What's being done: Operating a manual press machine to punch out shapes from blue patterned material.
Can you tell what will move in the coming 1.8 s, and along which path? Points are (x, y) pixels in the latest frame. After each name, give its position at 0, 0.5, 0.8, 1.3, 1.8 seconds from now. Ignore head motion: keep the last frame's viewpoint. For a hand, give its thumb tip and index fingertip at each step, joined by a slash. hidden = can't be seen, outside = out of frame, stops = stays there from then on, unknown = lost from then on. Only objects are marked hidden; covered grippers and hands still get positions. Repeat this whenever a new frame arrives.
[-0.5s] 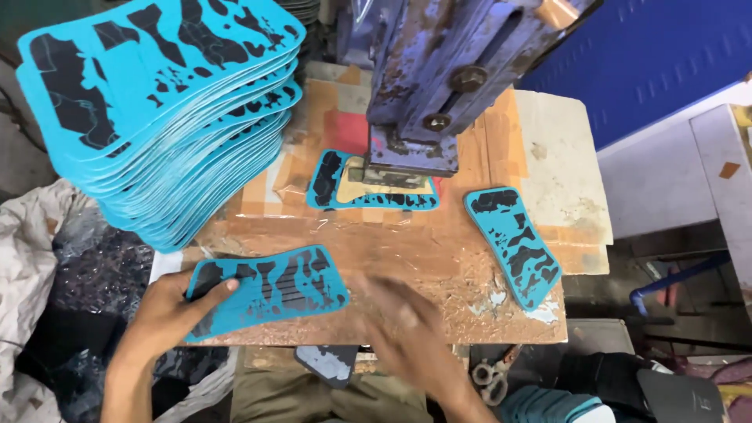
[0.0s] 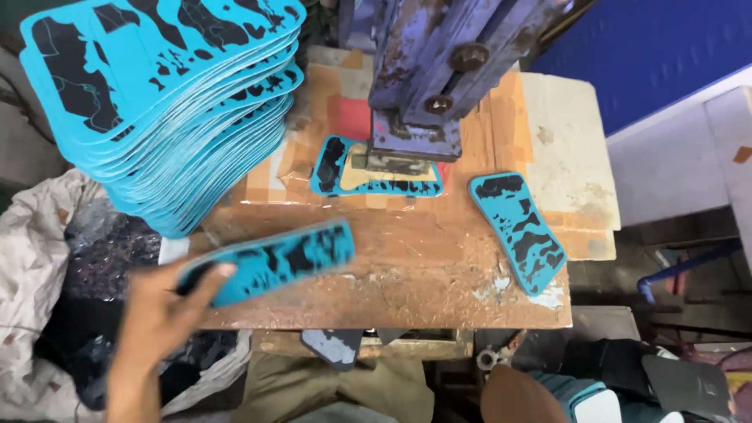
blue and black patterned sheet: (270, 263) (142, 42) stops
blue and black patterned sheet: (375, 179) (375, 179) (375, 179) (381, 172) (240, 272)
blue and black patterned sheet: (518, 231) (510, 216) (521, 218) (401, 247) (380, 189)
left hand: (219, 267)/(216, 250) (156, 168)/(112, 127) (275, 225)/(254, 183) (330, 164)/(313, 175) (202, 279)/(197, 273)

